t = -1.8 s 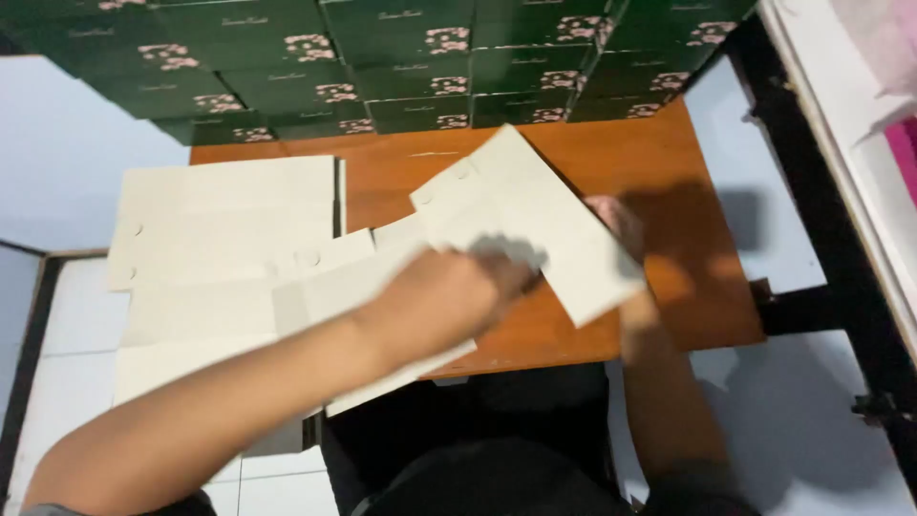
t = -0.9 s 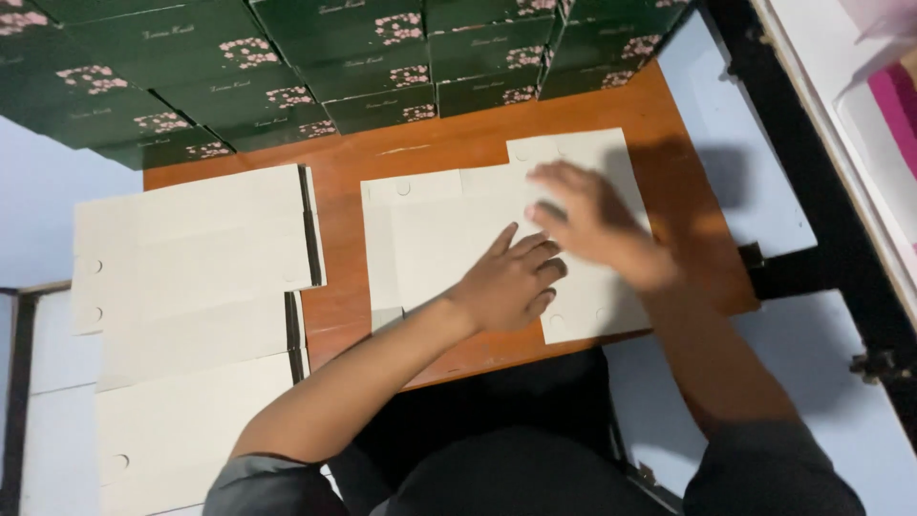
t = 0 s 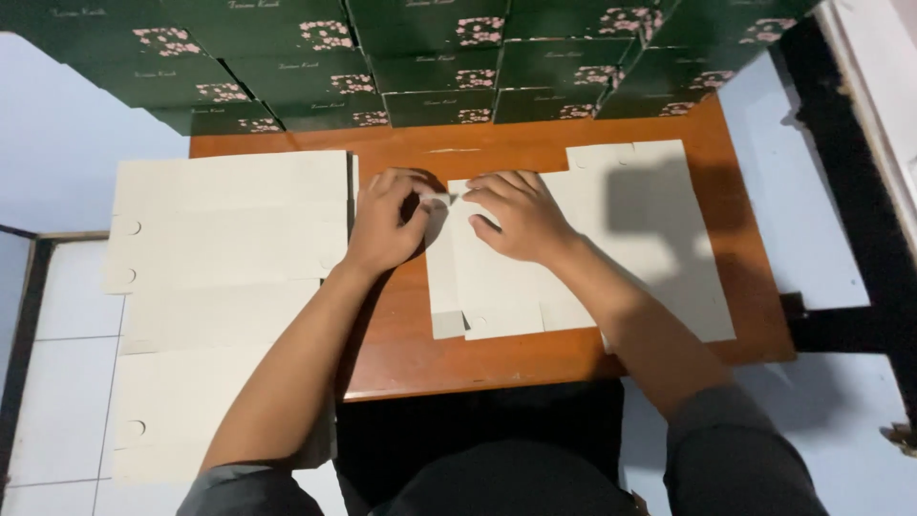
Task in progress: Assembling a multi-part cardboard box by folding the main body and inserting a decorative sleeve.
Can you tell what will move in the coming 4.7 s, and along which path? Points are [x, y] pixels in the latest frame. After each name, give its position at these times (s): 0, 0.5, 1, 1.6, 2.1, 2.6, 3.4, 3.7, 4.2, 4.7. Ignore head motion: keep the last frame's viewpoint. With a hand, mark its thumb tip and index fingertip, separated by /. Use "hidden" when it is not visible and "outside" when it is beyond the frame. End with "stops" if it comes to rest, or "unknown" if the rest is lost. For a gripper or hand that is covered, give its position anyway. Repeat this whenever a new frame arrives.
left hand: [430, 200]/[434, 196] [436, 206]/[423, 185] [436, 205]/[424, 183] [429, 201]/[425, 182] [429, 200]/[418, 172] [439, 200]/[414, 169] [446, 195]/[435, 165] [433, 191]/[419, 160] [452, 195]/[440, 170] [462, 200]/[425, 159]
right hand: [471, 222]/[468, 201] [461, 228]/[450, 210] [457, 235]/[450, 214] [457, 232]/[451, 214] [443, 250]/[441, 215] [470, 222]/[458, 201] [500, 206]/[498, 176] [502, 202]/[498, 176] [501, 241]/[495, 227] [486, 243]/[472, 216]

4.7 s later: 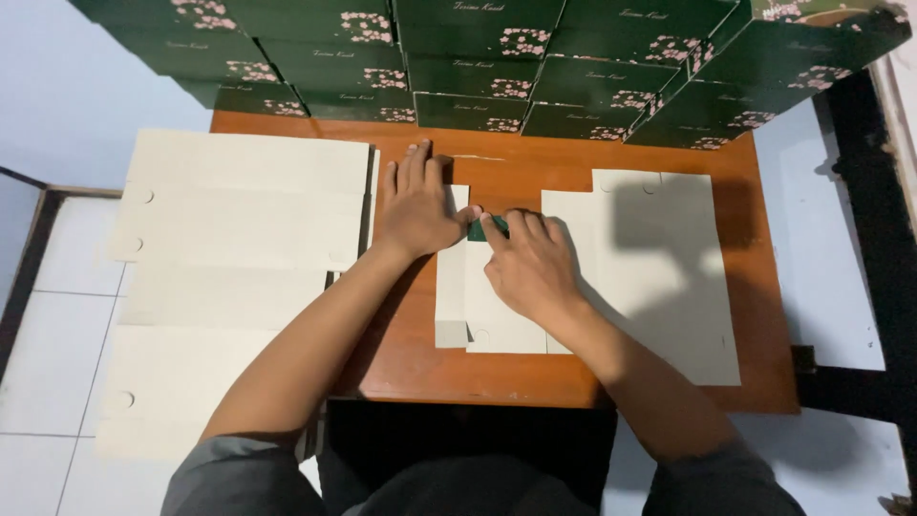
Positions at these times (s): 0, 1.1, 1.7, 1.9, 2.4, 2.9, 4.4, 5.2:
flat cardboard box blank, white inside with green floral outside: [580, 269] [581, 277] [540, 278] stops
left hand: [479, 209]/[447, 163] [493, 212]/[442, 163] [455, 205]/[434, 150] [499, 277]/[490, 267] [491, 221]/[491, 207] [491, 225]/[492, 214] [498, 238]/[500, 232] [499, 240]/[504, 233]
right hand: [499, 256]/[487, 226] [495, 271]/[502, 227] [542, 257]/[538, 243] [557, 258]/[558, 242] [561, 249]/[559, 240] [539, 225]/[532, 191] [525, 265]/[520, 227] [531, 265]/[527, 224]

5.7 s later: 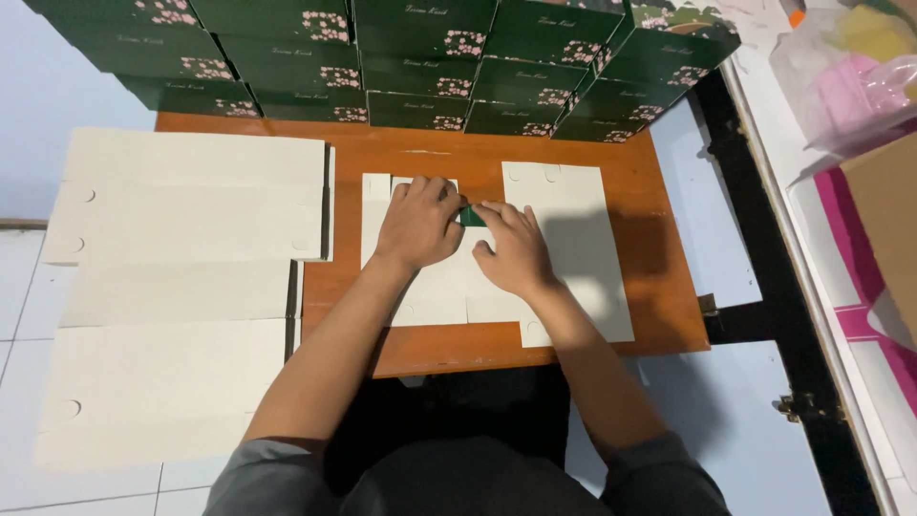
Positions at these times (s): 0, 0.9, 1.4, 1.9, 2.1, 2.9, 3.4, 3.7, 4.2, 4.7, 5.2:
left hand: [453, 224]/[450, 223] [467, 199]/[441, 183] [476, 207]/[469, 184] [510, 239]/[510, 211] [504, 239]/[510, 212] [514, 243]/[522, 210] [509, 250]/[520, 216] [510, 246]/[517, 216] [502, 249]/[504, 228] [502, 239]/[505, 204] [501, 239]/[505, 203]
right hand: [482, 244]/[475, 206] [541, 182]/[527, 157] [546, 265]/[537, 248] [531, 232]/[538, 213] [533, 227]/[540, 213] [513, 247]/[543, 205] [513, 250]/[540, 212] [518, 242]/[544, 210] [527, 237]/[551, 192] [597, 198]/[591, 178] [596, 177]/[578, 162]

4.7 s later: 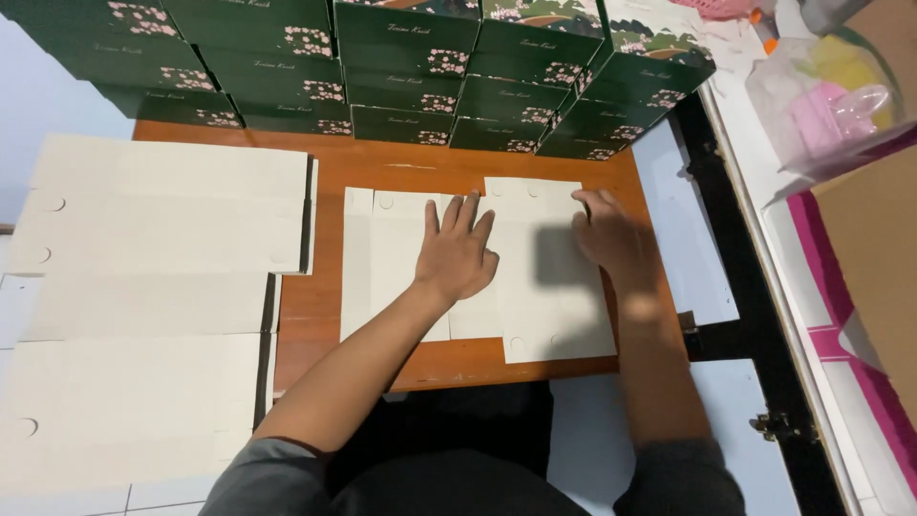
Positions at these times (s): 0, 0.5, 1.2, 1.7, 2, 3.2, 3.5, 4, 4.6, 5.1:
flat cardboard box blank, white inside with green floral outside: [473, 265] [475, 267] [475, 265] [473, 265] [472, 266] [469, 265] [472, 266] [527, 312] [545, 299] [517, 269]
left hand: [484, 253]/[489, 217] [484, 252]/[489, 217] [485, 251]/[489, 217] [486, 252]/[489, 217] [486, 253]/[489, 217] [488, 255]/[489, 217] [487, 252]/[487, 217] [512, 300]/[475, 283] [454, 222]/[448, 200] [384, 207]/[382, 177]
right hand: [580, 213]/[575, 193] [579, 193]/[562, 177] [556, 252]/[562, 231] [537, 249]/[561, 223] [539, 251]/[563, 226] [541, 243]/[565, 217] [550, 235]/[570, 214] [520, 255]/[545, 240] [455, 310]/[482, 246] [429, 323]/[434, 240]

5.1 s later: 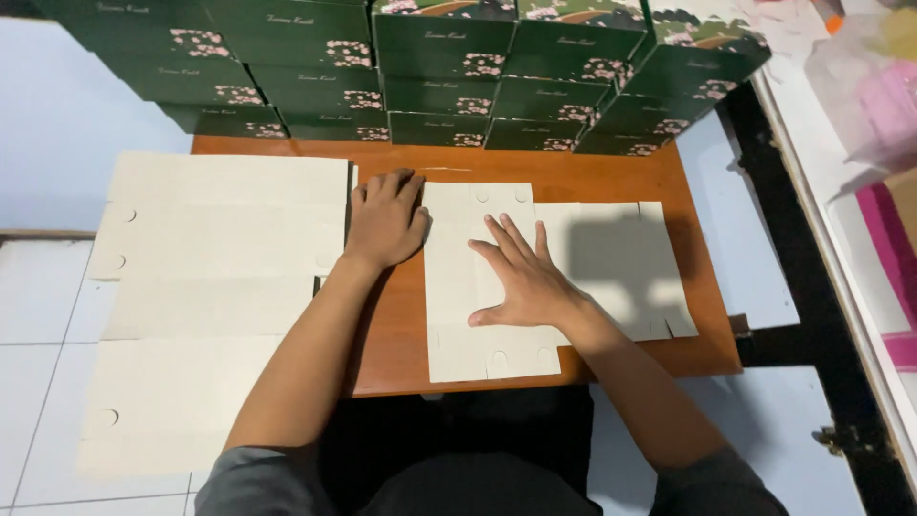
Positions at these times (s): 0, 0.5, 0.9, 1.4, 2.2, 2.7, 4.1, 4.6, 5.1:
right hand: [468, 327]/[471, 244] [464, 245]/[468, 218] [469, 239]/[472, 204] [491, 219]/[485, 201] [466, 249]/[465, 227] [466, 246]/[456, 229] [470, 248]/[447, 227] [509, 208]/[496, 197] [518, 206]/[510, 170]

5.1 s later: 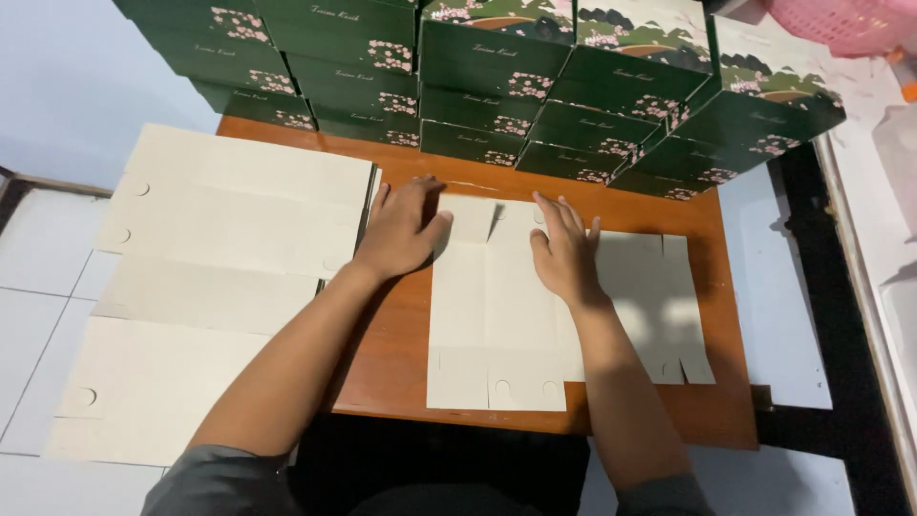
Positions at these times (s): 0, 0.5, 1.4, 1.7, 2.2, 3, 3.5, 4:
flat cardboard box blank, white inside with green floral outside: [566, 302] [564, 301] [550, 290] stops
left hand: [448, 216]/[441, 187] [446, 223]/[452, 206] [462, 244]/[473, 234] [466, 252]/[472, 243] [477, 264]/[478, 245] [487, 275]/[491, 242] stops
right hand: [540, 235]/[536, 197] [550, 234]/[556, 232] [504, 276]/[505, 250] [505, 276]/[505, 245] [498, 272]/[502, 243] [499, 274]/[507, 240] [499, 273]/[506, 242] [505, 268]/[507, 241]

